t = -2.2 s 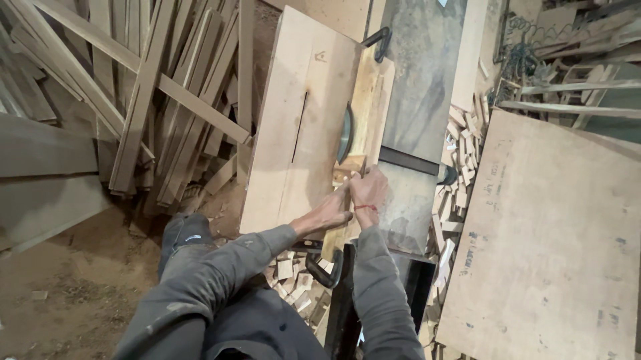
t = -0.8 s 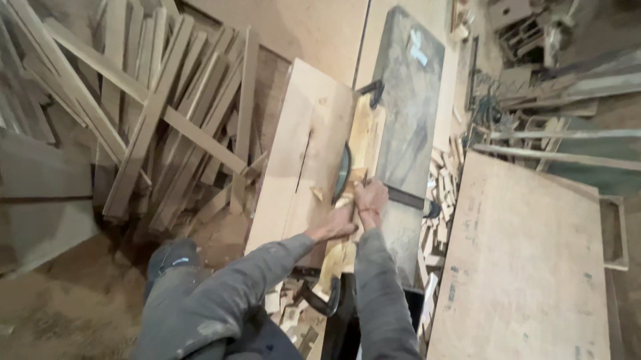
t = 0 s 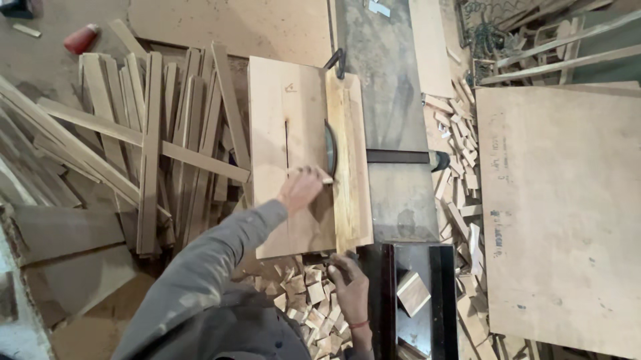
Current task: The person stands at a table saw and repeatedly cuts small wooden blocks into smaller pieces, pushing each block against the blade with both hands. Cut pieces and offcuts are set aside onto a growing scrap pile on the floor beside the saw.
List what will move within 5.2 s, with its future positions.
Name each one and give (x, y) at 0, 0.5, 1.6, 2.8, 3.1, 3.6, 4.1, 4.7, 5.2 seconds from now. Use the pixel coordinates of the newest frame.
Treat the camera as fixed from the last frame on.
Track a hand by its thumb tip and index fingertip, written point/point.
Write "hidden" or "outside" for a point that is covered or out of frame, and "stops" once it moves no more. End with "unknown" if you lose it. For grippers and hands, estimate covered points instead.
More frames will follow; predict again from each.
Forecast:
orange-brown wooden block: (340, 268) (329, 234) (341, 199) (341, 177) (340, 174) (340, 169) (349, 160) (343, 278) (336, 295)
left hand: (311, 186)/(317, 177) (320, 237)/(322, 236) (349, 236)/(343, 205) (352, 215)/(346, 176) (358, 210)/(348, 175) (361, 203)/(348, 170) (341, 217)/(341, 190) (304, 189)/(307, 182) (324, 289)/(322, 289)
right hand: (332, 269)/(334, 258) (334, 247)/(333, 248) (347, 200)/(355, 201) (346, 172)/(354, 173) (347, 169)/(354, 169) (344, 166)/(352, 165) (351, 163)/(362, 164) (346, 278)/(348, 268) (340, 312)/(342, 300)

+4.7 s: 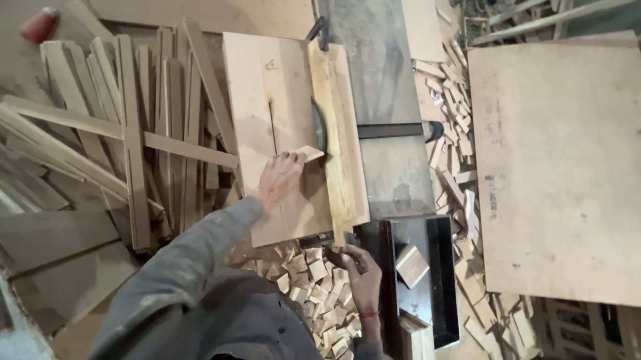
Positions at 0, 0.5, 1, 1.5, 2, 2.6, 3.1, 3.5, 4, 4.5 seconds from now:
orange-brown wooden block: (344, 258) (337, 275) hidden hidden hidden hidden hidden hidden hidden hidden
brown wooden block with pale edges: (412, 265) (412, 265) (416, 271) (427, 280) (343, 260) (333, 191) (330, 174) (328, 164) (328, 159) (328, 148)
left hand: (297, 172)/(299, 163) (325, 270)/(323, 270) (300, 283)/(302, 270) (308, 281)/(312, 267) (337, 259)/(340, 246) (339, 216)/(337, 185) (346, 208)/(333, 169) (343, 195)/(337, 163) (344, 199)/(339, 161) (343, 192)/(336, 154)
right hand: (346, 258)/(347, 247) (343, 290)/(344, 279) (404, 269)/(423, 277) (445, 290)/(414, 262) (350, 266)/(358, 248) (341, 194)/(350, 193) (338, 178)/(348, 177) (337, 166)/(347, 165) (340, 157)/(346, 155) (337, 146)/(345, 145)

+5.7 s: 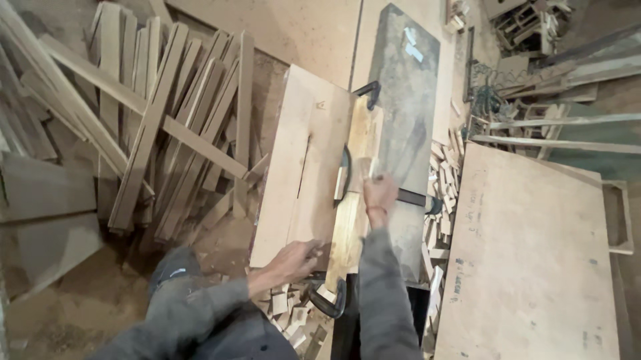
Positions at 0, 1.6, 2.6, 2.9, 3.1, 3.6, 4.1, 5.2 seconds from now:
brown wooden block with pale edges: (363, 176) hidden hidden hidden (344, 253) (348, 222) (351, 210) (350, 193)

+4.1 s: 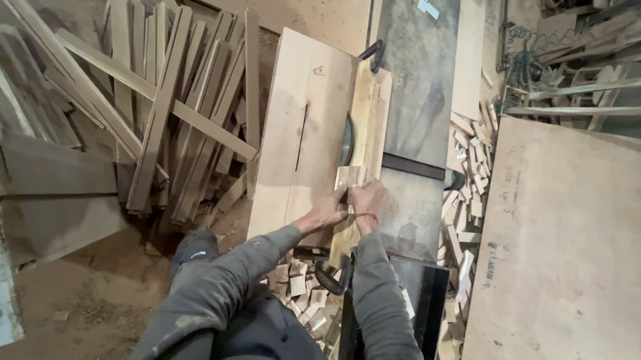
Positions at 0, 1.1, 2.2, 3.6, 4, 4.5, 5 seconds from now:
brown wooden block with pale edges: (351, 181) (348, 162) (366, 134) (317, 249) (343, 209) (346, 195) (350, 180)
left hand: (353, 211)/(350, 175) (357, 209)/(357, 177) (290, 237)/(298, 216) (314, 241)/(319, 236) (338, 234)/(345, 206) (344, 235)/(350, 207) (352, 215)/(355, 183)
right hand: (352, 174)/(363, 186) (359, 164)/(365, 166) (367, 128)/(382, 135) (333, 257)/(336, 250) (349, 214)/(355, 219) (350, 200)/(359, 202) (354, 179)/(364, 180)

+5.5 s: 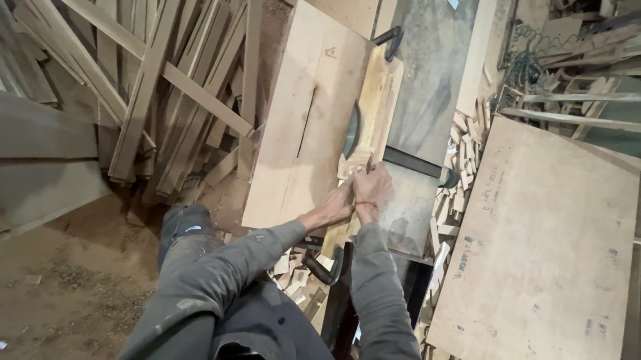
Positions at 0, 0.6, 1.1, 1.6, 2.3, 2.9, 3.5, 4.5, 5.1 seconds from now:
brown wooden block with pale edges: (355, 166) (356, 162) (353, 158) (370, 187) (313, 283) (338, 216) (346, 198) (355, 173) (355, 165)
left hand: (356, 203)/(362, 164) (366, 197)/(368, 176) (367, 194)/(370, 165) (341, 203)/(349, 172) (301, 227)/(303, 226) (316, 230)/(326, 214) (339, 234)/(351, 200) (353, 206)/(363, 170) (359, 201)/(363, 162)
right hand: (359, 165)/(369, 167) (360, 162)/(370, 163) (355, 151)/(368, 153) (378, 196)/(385, 193) (300, 282)/(303, 271) (346, 222)/(352, 222) (349, 203)/(358, 210) (363, 172)/(369, 175) (364, 164)/(370, 166)

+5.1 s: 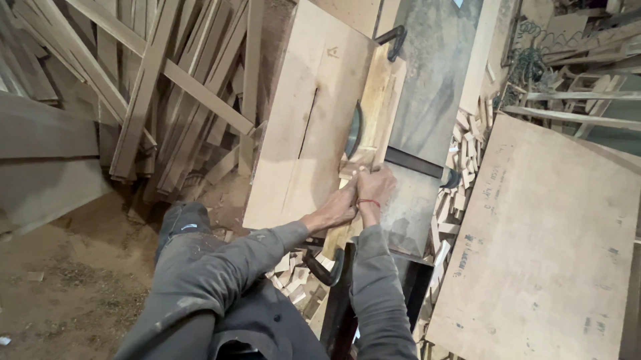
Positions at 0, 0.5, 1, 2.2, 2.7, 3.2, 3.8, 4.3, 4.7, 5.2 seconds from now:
brown wooden block with pale edges: (357, 165) (359, 161) (362, 203) (297, 333) hidden hidden hidden hidden hidden hidden
pale square wooden block: (383, 303) (383, 303) (383, 303) (383, 303) (387, 304) (404, 336) (415, 338) hidden hidden hidden
reddish square wooden block: hidden hidden hidden hidden hidden (379, 302) (379, 302) (383, 302) (403, 330) (333, 276)
left hand: (360, 201)/(365, 162) (363, 197)/(366, 157) (345, 210)/(356, 189) (284, 284)/(291, 273) (278, 279)/(287, 267) (257, 269)/(268, 260) (261, 269)/(268, 257) (267, 277)/(272, 265) (267, 277)/(273, 264) (327, 282)/(318, 282)
right hand: (365, 164)/(371, 166) (364, 157)/(374, 161) (363, 203)/(374, 206) (313, 337)/(317, 333) (372, 285)/(397, 308) (411, 346)/(404, 318) (423, 339)/(417, 339) (381, 293)/(395, 314) (421, 353)/(410, 313) (326, 295)/(361, 280)

